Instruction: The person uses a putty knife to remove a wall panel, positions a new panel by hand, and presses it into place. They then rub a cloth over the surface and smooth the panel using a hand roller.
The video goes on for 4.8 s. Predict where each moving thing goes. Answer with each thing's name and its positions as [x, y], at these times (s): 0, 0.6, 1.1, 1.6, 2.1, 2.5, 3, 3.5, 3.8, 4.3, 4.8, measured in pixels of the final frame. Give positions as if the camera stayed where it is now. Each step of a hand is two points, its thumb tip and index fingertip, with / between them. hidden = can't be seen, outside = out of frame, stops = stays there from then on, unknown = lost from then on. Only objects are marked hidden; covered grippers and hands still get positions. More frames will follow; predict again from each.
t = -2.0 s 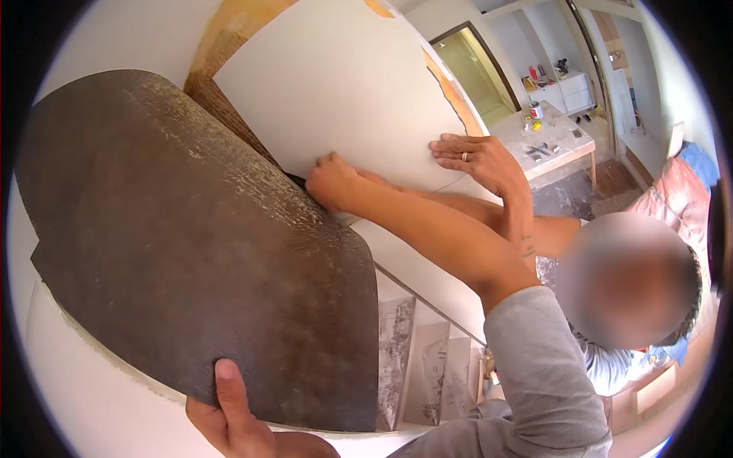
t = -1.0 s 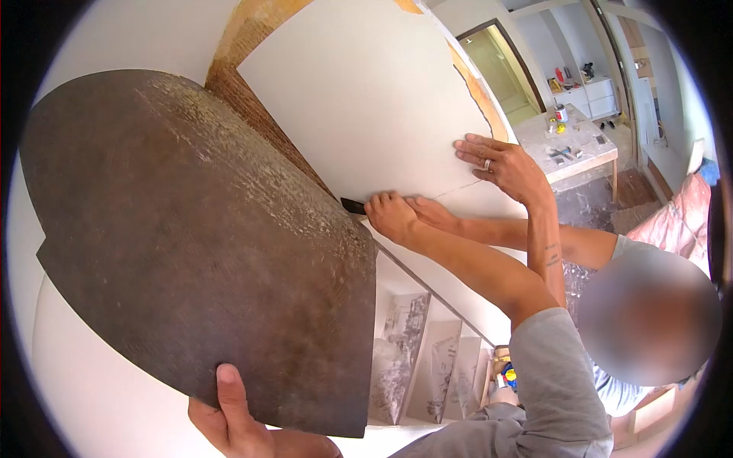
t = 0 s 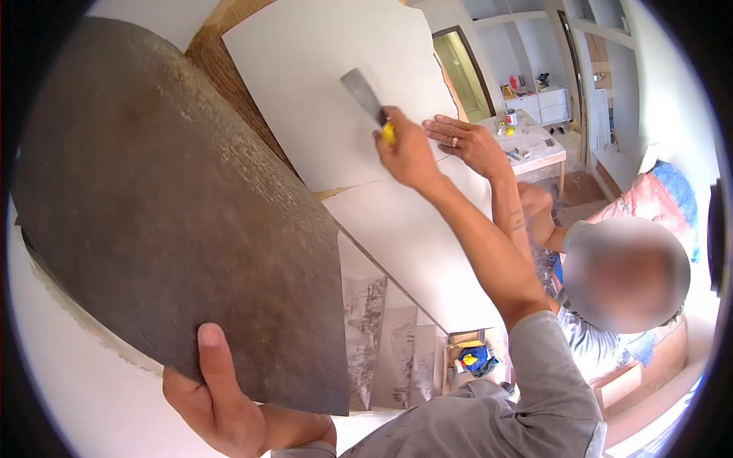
large white laminate sheet with dark brown back: [183, 223] [177, 268] [175, 302] [243, 316] [250, 310] [226, 289] [211, 284] [201, 240] [194, 212] [328, 126] [307, 79]
putty knife with yellow handle: [379, 116] [368, 159] [397, 258] [399, 329] [373, 322] [362, 324] stops
left hand: [194, 320]/[205, 332] [218, 348]/[227, 354] [217, 351]/[233, 357] [200, 324]/[198, 326] [206, 334]/[186, 334] [216, 342]/[194, 353] [218, 349]/[210, 356] [275, 312]/[246, 280] [342, 337]/[258, 272] [329, 209]/[338, 201] [319, 196]/[323, 191]
right hand: [378, 135]/[381, 115] [372, 182]/[374, 136] [403, 286]/[401, 238] [400, 343]/[403, 325] [371, 331]/[378, 318] [365, 334]/[366, 328] [362, 327]/[365, 325] [182, 325]/[177, 167] [210, 248]/[215, 198] [313, 31]/outside [324, 11]/outside

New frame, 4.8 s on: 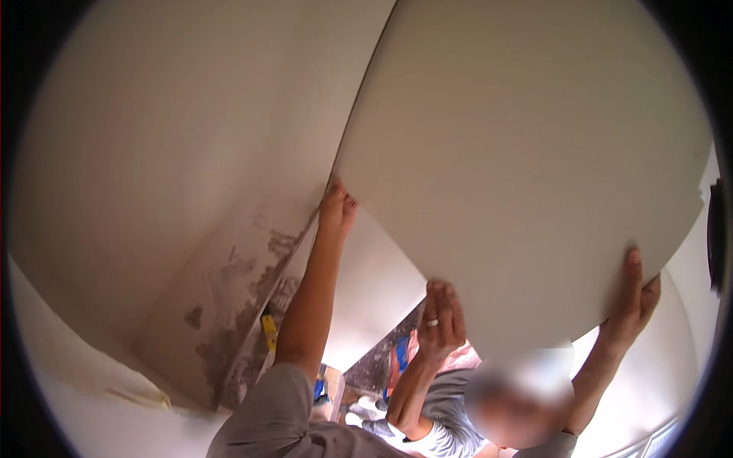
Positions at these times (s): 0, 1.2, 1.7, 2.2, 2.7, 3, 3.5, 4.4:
large white laminate sheet with dark brown back: [521, 149] [569, 233] [607, 344] [604, 438] [593, 439] [608, 409] [589, 410] [612, 369]
small white laminate piece with jagged edge: [549, 239] [549, 239] [549, 239] [452, 327] [472, 280] [491, 218] [485, 153] [502, 130]
left hand: [337, 179]/[344, 178] [403, 246]/[410, 243] [426, 250]/[430, 253] [494, 313]/[493, 298] [466, 280]/[459, 286] [479, 181]/[467, 177] [475, 86]/[465, 73] [472, 71]/[458, 43]
right hand: [637, 250]/[635, 232] [670, 402]/[667, 390] unknown

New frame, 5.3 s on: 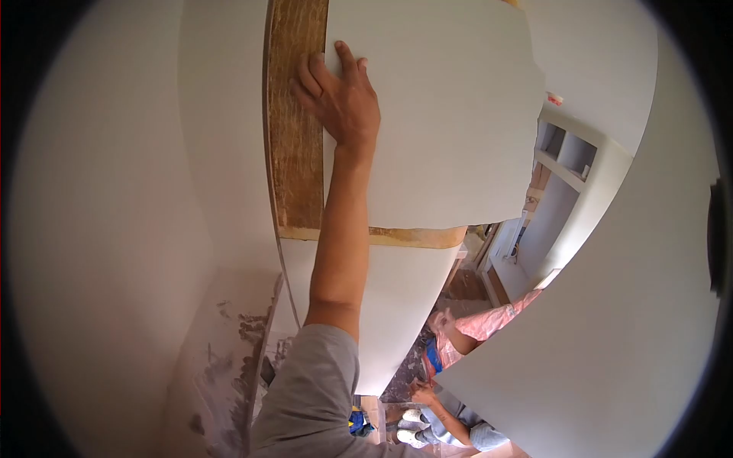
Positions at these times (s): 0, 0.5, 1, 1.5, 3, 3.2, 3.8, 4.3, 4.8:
large white laminate sheet with dark brown back: [636, 286] [629, 295] [619, 314] [621, 301] [556, 241] [568, 214] [499, 212] [463, 172] [443, 174]
small white laminate piece with jagged edge: [435, 114] [440, 112] [437, 125] [423, 134] [387, 112] [387, 112] hidden hidden hidden
left hand: [361, 61]/[340, 46] [391, 63]/[369, 37] [413, 78]/[390, 41] [371, 147]/[332, 118] [323, 293]/[316, 277] [319, 312]/[337, 287] [323, 306]/[335, 298] [306, 270]/[309, 262] [294, 262]/[292, 255]

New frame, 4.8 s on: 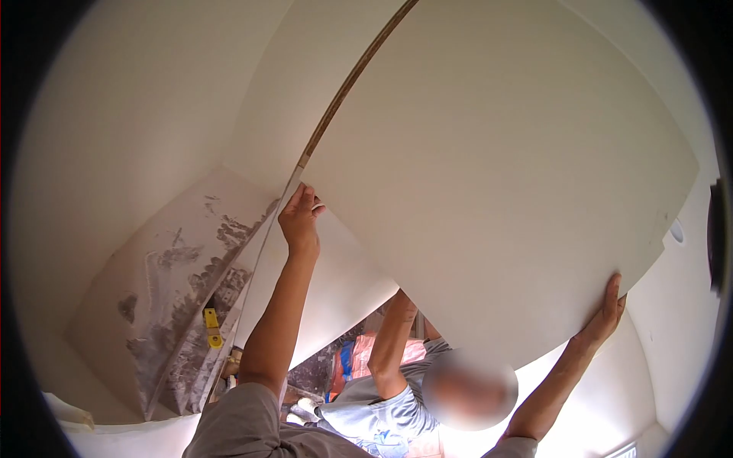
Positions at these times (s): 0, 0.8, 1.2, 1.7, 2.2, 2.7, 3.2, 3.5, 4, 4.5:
large white laminate sheet with dark brown back: [498, 172] [474, 168] [461, 173] [453, 179] [443, 186] [493, 140] [488, 144] [492, 148] [487, 150] [481, 155]
left hand: [311, 188]/[307, 182] [315, 184]/[313, 179] [314, 178]/[311, 172] [313, 177]/[310, 170] [314, 177]/[305, 171] [313, 176]/[301, 168] [312, 178]/[300, 168] [314, 179]/[303, 168] [316, 179]/[302, 169] [317, 177]/[308, 173]
right hand: [617, 276]/[614, 261] [612, 264]/[614, 256] [608, 258]/[611, 250] [610, 258]/[610, 250] [608, 258]/[607, 250] [603, 258]/[601, 244] stops

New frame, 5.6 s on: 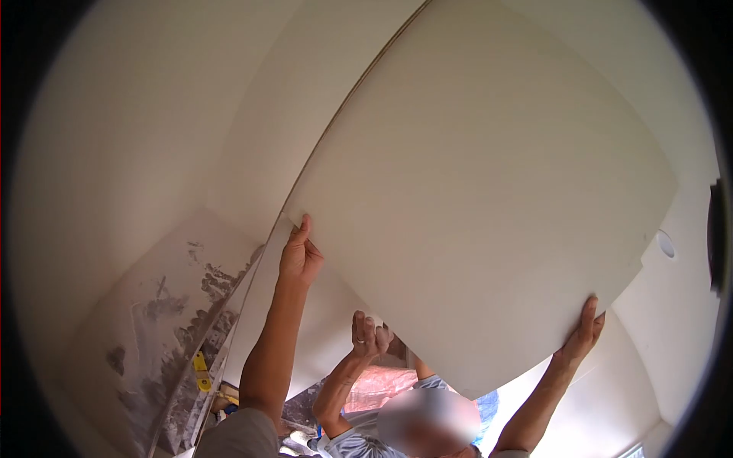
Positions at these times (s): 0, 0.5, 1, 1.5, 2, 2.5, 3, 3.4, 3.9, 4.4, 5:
large white laminate sheet with dark brown back: [481, 195] [482, 196] [474, 198] [482, 195] [477, 198] [470, 203] [455, 213] [427, 241] [434, 244] [440, 231] [447, 228]
left hand: [299, 217]/[305, 215] [307, 216]/[311, 209] [307, 214]/[310, 206] [307, 214]/[312, 208] [306, 215]/[312, 208] [308, 213]/[311, 205] [311, 211]/[313, 205] [300, 213]/[318, 207] [311, 218]/[336, 221] [320, 212]/[343, 215] [328, 211]/[349, 214]
right hand: [592, 300]/[591, 282] [589, 297]/[588, 281] [590, 293]/[587, 278] [593, 293]/[590, 278] [591, 292]/[592, 275] [592, 290]/[592, 275] [595, 286]/[595, 278] [606, 281]/[603, 276] [595, 287]/[616, 269] [601, 279]/[620, 263] [601, 280]/[624, 262]

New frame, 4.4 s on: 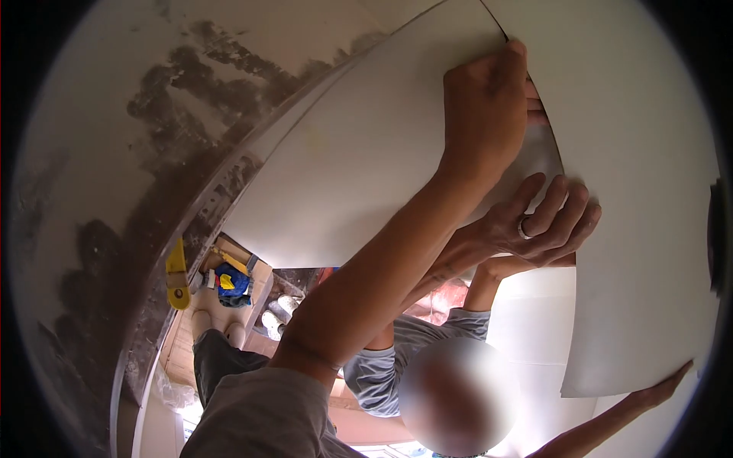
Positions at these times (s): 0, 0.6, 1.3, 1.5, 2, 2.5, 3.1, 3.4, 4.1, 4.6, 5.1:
large white laminate sheet with dark brown back: [636, 195] [647, 201] [648, 227] [652, 227] [658, 228] [640, 235] [613, 245] [622, 244] [622, 234] [627, 229] hidden
left hand: [520, 42]/[544, 74] [542, 50]/[559, 81] [544, 48]/[566, 77] [551, 51]/[554, 73] [501, 40]/[497, 1] unknown

